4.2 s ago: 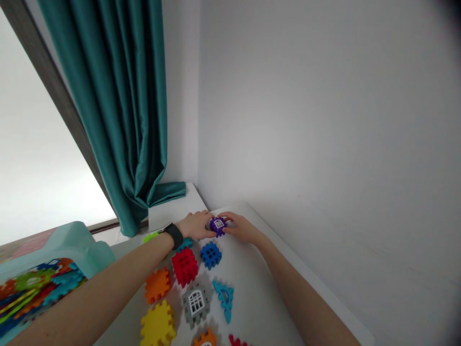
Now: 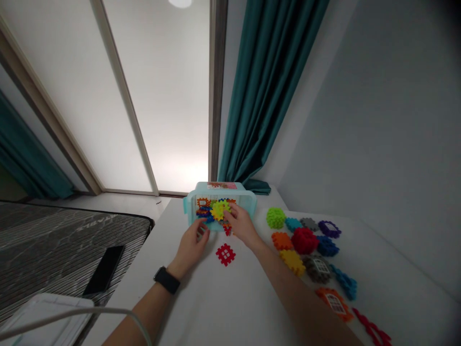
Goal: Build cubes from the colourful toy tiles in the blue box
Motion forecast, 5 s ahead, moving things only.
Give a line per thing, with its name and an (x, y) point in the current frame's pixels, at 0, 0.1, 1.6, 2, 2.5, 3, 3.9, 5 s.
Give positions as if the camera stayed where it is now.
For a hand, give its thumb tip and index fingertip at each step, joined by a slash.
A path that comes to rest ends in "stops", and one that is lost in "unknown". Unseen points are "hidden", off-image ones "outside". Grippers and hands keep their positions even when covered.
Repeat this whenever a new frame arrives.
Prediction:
solid yellow square tile: (217, 211) (218, 217) (234, 247) (234, 246) (229, 250) (231, 248) stops
lime green window tile: (224, 207) (227, 211) (236, 261) stops
left hand: (208, 231)/(209, 223) (211, 230)/(211, 225) (224, 252)/(229, 250) (236, 266)/(232, 239) (230, 262)/(229, 241) (232, 261)/(231, 238) (233, 261)/(229, 239) (225, 256)/(228, 234)
right hand: (224, 211)/(221, 210) (225, 216)/(223, 216) (239, 254)/(237, 246) (241, 251)/(242, 238) (239, 260)/(237, 237) stops

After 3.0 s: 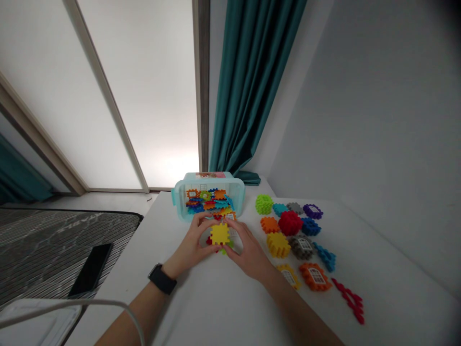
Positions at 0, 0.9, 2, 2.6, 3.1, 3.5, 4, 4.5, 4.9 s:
solid yellow square tile: (220, 234) (220, 234) (219, 231) (220, 238) (222, 228) (220, 229) (221, 230) (223, 231) (242, 239)
left hand: (221, 246)/(220, 224) (222, 246)/(218, 225) (214, 243)/(216, 221) (212, 246)/(220, 226) (215, 241)/(215, 222) (214, 239)/(214, 223) (215, 239)/(216, 223) (219, 241)/(217, 224) (238, 249)/(237, 230)
right hand: (227, 246)/(224, 221) (228, 247)/(223, 222) (229, 245)/(226, 223) (228, 232)/(227, 225) (229, 231)/(230, 234) (227, 233)/(229, 232) (227, 242)/(226, 219) (231, 240)/(227, 219) (250, 249)/(243, 238)

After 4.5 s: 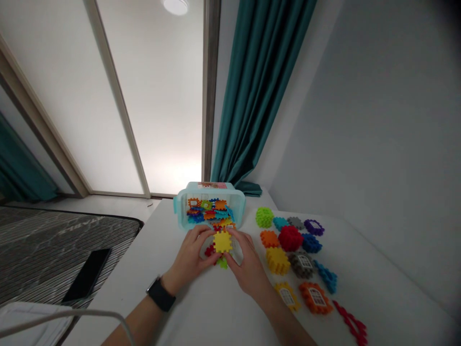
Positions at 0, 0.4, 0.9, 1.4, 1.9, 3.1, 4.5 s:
solid yellow square tile: (223, 242) (242, 252) (284, 255) (279, 256) stops
left hand: (217, 252)/(216, 235) (236, 262)/(236, 242) (265, 263)/(265, 248) (267, 270)/(266, 256) (267, 269)/(267, 253) (276, 275)/(271, 251) (278, 273)/(270, 252)
right hand: (230, 252)/(227, 230) (249, 263)/(242, 251) (295, 265)/(286, 255) (288, 267)/(279, 256) (288, 267)/(278, 257) (290, 270)/(280, 260) (291, 270)/(282, 257)

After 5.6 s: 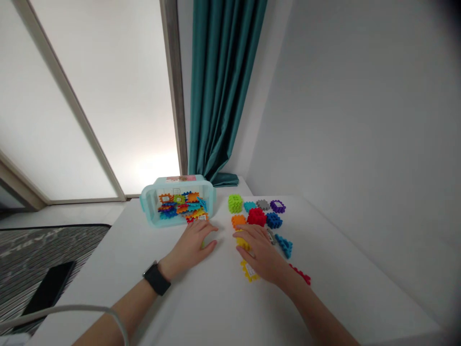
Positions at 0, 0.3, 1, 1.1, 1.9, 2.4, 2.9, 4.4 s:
lime green window tile: (202, 245) (202, 245) (193, 245) (193, 246) (196, 246) (186, 244) (187, 233) (184, 240)
red window tile: (185, 244) (185, 244) (184, 244) (183, 244) (181, 245) (176, 249) stops
left hand: (215, 243)/(219, 234) (189, 243)/(193, 238) (181, 254)/(188, 235) (182, 254)/(188, 236) (185, 256)/(182, 241) (182, 238)/(184, 235) (182, 238)/(180, 242) (182, 250)/(181, 233)
right hand: (241, 247)/(233, 239) (212, 254)/(203, 242) (194, 256)/(191, 239) (195, 256)/(192, 239) (199, 254)/(194, 237) (196, 252)/(184, 233) (197, 240)/(196, 226) (194, 250)/(188, 235)

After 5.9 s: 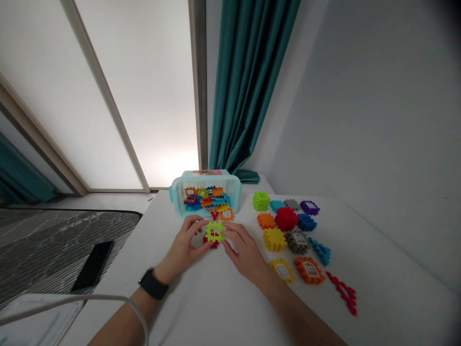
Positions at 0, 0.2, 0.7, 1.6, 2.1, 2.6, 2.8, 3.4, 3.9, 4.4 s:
lime green window tile: (215, 232) (214, 233) (218, 237) (220, 237) (219, 235) (218, 237) (218, 237) (216, 235) (247, 231) (267, 196)
left hand: (210, 241)/(210, 223) (211, 242)/(211, 225) (214, 247)/(215, 233) (214, 247)/(216, 229) (213, 245)/(216, 235) (214, 247)/(215, 228) (214, 246)/(214, 230) (213, 245)/(212, 228) (242, 242)/(241, 225) (258, 212)/(260, 202)
right hand: (227, 242)/(219, 238) (226, 243)/(219, 238) (228, 236)/(226, 238) (229, 233)/(224, 228) (229, 239)/(223, 237) (222, 237)/(217, 237) (225, 237)/(219, 227) (224, 247)/(218, 231) (254, 243)/(247, 233) (274, 204)/(269, 195)

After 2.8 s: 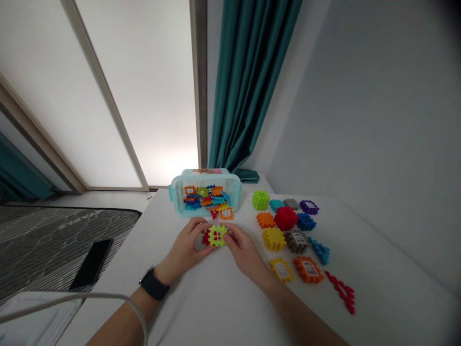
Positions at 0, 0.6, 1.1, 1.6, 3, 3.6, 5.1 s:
lime green window tile: (218, 235) (216, 234) (247, 231) (266, 196) (264, 195) stops
red window tile: (207, 238) (207, 238) (207, 238) (207, 238) (207, 238) (207, 238) (219, 235)
left hand: (214, 245)/(214, 228) (213, 244)/(212, 227) (242, 241)/(241, 224) (258, 211)/(260, 201) (255, 212)/(261, 206) (230, 217)/(233, 220) (212, 245)/(214, 237)
right hand: (224, 236)/(219, 226) (224, 246)/(217, 230) (254, 242)/(247, 233) (274, 204)/(269, 194) (271, 199)/(266, 192) (247, 226)/(238, 221) (229, 245)/(221, 226)

